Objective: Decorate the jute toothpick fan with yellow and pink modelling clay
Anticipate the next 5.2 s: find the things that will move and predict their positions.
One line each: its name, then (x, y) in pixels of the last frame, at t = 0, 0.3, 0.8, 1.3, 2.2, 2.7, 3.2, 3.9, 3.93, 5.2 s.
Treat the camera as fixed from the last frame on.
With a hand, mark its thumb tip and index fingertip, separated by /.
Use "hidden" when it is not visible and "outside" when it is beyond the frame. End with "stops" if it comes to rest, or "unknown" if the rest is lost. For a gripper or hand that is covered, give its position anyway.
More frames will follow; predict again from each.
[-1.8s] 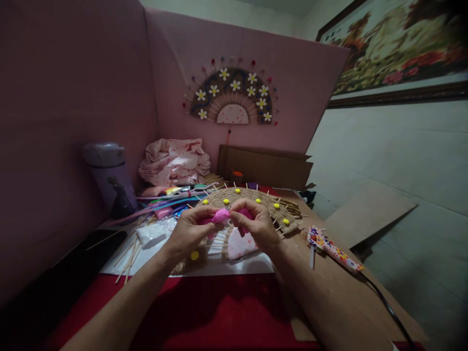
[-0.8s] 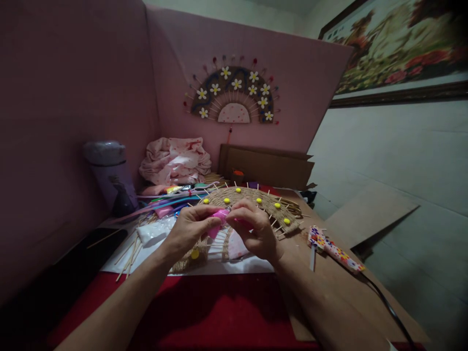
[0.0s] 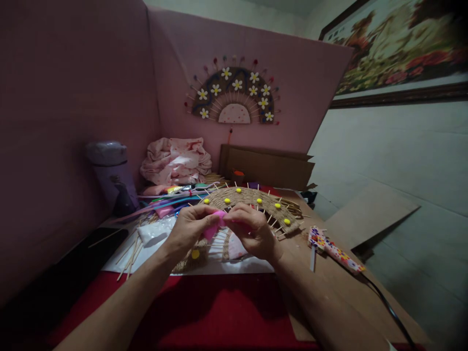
left hand: (227, 217)/(224, 217) (219, 209)/(216, 215) (222, 209)/(215, 220) (228, 214)/(219, 224) (226, 215)/(218, 223) (229, 218)/(224, 210) (223, 214)/(217, 209) (215, 208)/(210, 205) (215, 207)/(209, 204) (218, 209)/(215, 201)
right hand: (228, 224)/(222, 224) (228, 221)/(226, 220) (228, 220)/(219, 215) (225, 226)/(219, 218) (223, 224)/(218, 220) (226, 220)/(228, 221) (227, 221)/(228, 217) (240, 202)/(245, 206) (242, 201)/(246, 202) (227, 214)/(230, 208)

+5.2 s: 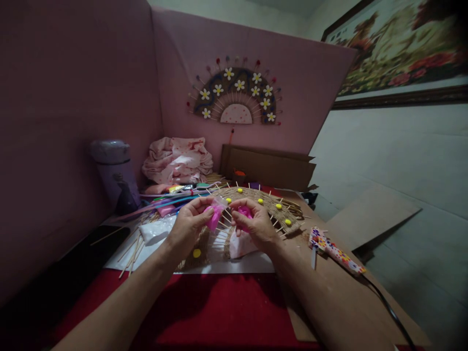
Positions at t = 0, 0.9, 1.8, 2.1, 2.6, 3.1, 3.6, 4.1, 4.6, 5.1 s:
small clear plastic bag with pink clay: (215, 215) (220, 225) (221, 226) (222, 227) (224, 231) (223, 235) (222, 230) (222, 222) (222, 239) hidden
lump of pink modelling clay: (244, 213) (241, 217) (243, 216) (244, 217) (245, 217) (243, 220) (246, 216) (241, 224) (251, 214) (253, 213)
left hand: (220, 209)/(217, 201) (225, 213)/(222, 210) (223, 211)/(219, 215) (223, 211)/(220, 216) (227, 215)/(220, 218) (229, 221)/(220, 225) (225, 212)/(218, 218) (216, 204)/(209, 210) (218, 221)/(232, 210) (228, 249)/(233, 246)
right hand: (229, 213)/(231, 208) (224, 216)/(221, 214) (226, 212)/(229, 215) (227, 212)/(230, 217) (228, 215)/(232, 219) (224, 219)/(230, 223) (230, 211)/(233, 218) (234, 205)/(234, 210) (248, 194)/(246, 201) (247, 196)/(246, 204)

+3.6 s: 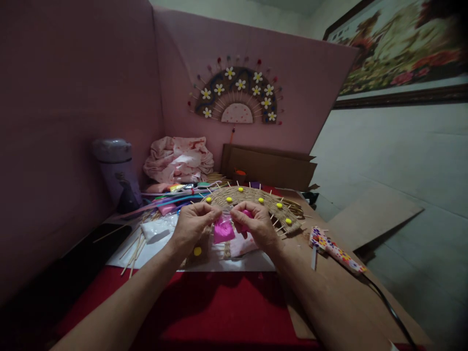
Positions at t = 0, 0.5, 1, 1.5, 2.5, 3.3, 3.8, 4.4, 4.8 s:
lump of pink modelling clay: (247, 214) (242, 222) (252, 213) (253, 212) (233, 217) (212, 209) (201, 206) (191, 211) (181, 205)
left hand: (225, 210)/(219, 217) (217, 203)/(210, 209) (219, 219)/(233, 209) (229, 248)/(233, 244) (238, 185)/(246, 197) (216, 197)/(199, 220) (205, 193)/(211, 196) (202, 191)/(198, 201) (188, 180)/(184, 205)
right hand: (230, 210)/(234, 217) (235, 203)/(235, 208) (249, 193)/(246, 200) (248, 195)/(247, 203) (229, 234)/(232, 189) (229, 227)/(221, 208) (233, 212)/(227, 202) (233, 212)/(226, 210) (243, 204)/(235, 205)

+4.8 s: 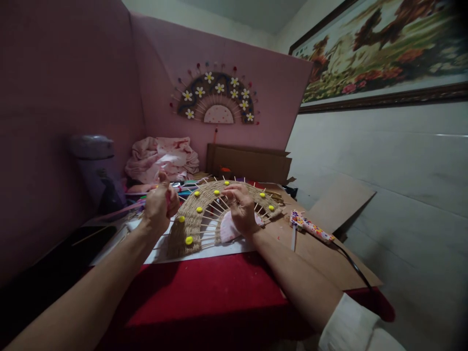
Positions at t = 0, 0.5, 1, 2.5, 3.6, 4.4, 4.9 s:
lump of pink modelling clay: (169, 196) (175, 197) hidden (185, 193) (200, 201) (192, 207) (191, 206)
left hand: (175, 171)/(172, 196) (190, 187)/(181, 188) (183, 173)/(169, 200) (197, 192)/(191, 184) (205, 193)/(205, 193) (201, 186)/(196, 205) (209, 198)/(203, 200)
right hand: (229, 192)/(221, 195) (237, 187)/(228, 192) (230, 191)/(222, 197) (224, 193)/(217, 202) (223, 195)/(218, 204) stops

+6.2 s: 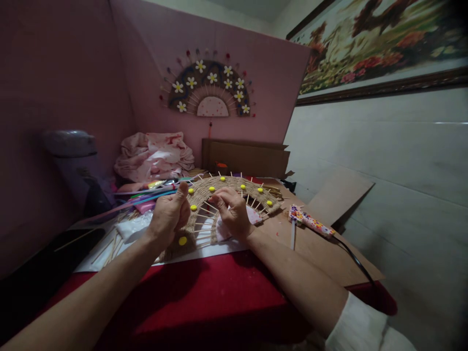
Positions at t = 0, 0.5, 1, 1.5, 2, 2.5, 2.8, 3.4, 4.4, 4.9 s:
lump of pink modelling clay: (188, 205) (191, 203) (196, 202) (201, 201) stops
left hand: (196, 184)/(177, 213) (203, 194)/(200, 191) (196, 184)/(182, 215) (212, 206)/(204, 190) (210, 207)/(205, 194) (209, 197)/(205, 197) (205, 198)/(199, 193) (208, 199)/(204, 194) (210, 203)/(203, 196) (211, 201)/(204, 190)
right hand: (213, 196)/(209, 205) (212, 196)/(209, 204) (211, 197)/(209, 206) (207, 201)/(205, 196) (204, 203)/(205, 201) (208, 202)/(209, 202) (207, 199)/(210, 195) (205, 203)/(208, 197) stops

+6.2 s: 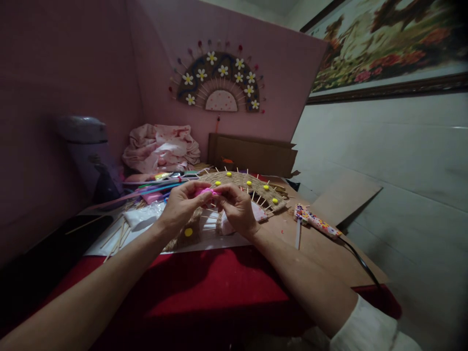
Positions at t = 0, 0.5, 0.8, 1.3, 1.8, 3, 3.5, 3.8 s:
left hand: (218, 191)/(212, 186) (217, 194)/(212, 186) (218, 196)/(212, 189) (208, 186)/(204, 184) (212, 187)/(208, 188) (210, 184)/(208, 190) (217, 190)/(211, 200) (219, 193)/(213, 198)
right hand: (212, 196)/(213, 193) (212, 196)/(212, 193) (210, 197)/(212, 197) (213, 193)/(217, 195) (208, 200)/(208, 194) (210, 199)/(212, 198) (212, 198)/(212, 197) (210, 202)/(207, 202)

